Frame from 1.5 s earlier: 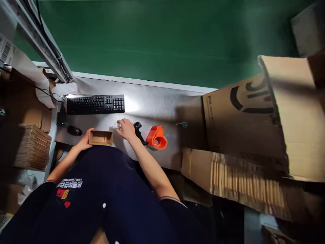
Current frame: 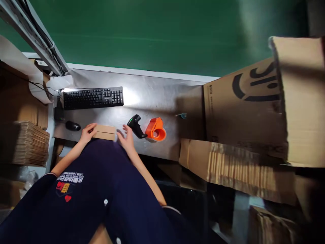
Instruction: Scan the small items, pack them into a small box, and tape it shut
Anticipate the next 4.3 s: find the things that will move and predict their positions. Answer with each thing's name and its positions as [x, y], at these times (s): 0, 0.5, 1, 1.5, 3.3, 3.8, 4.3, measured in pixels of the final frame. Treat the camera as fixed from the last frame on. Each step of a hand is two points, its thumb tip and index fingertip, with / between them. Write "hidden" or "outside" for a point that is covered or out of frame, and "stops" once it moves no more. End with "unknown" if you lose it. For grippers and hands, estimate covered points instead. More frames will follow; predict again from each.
small brown cardboard box: [105, 132] [109, 133] [108, 136] [107, 135] [110, 130] [103, 125] [98, 124]
orange tape dispenser: [156, 130] [152, 127] [109, 132] [112, 135] [130, 143] [132, 142] [140, 128]
left hand: [97, 130]/[97, 125] [106, 129]/[107, 122] [108, 126]/[109, 125] [106, 126]/[106, 129] [104, 132]/[108, 122] [99, 131]/[109, 125] [104, 126]/[109, 124]
right hand: [119, 132]/[124, 125] [148, 128]/[149, 131] [111, 140]/[115, 140] [115, 143]/[117, 142] [128, 148]/[131, 149] [125, 144]/[132, 146] [118, 126]/[122, 131]

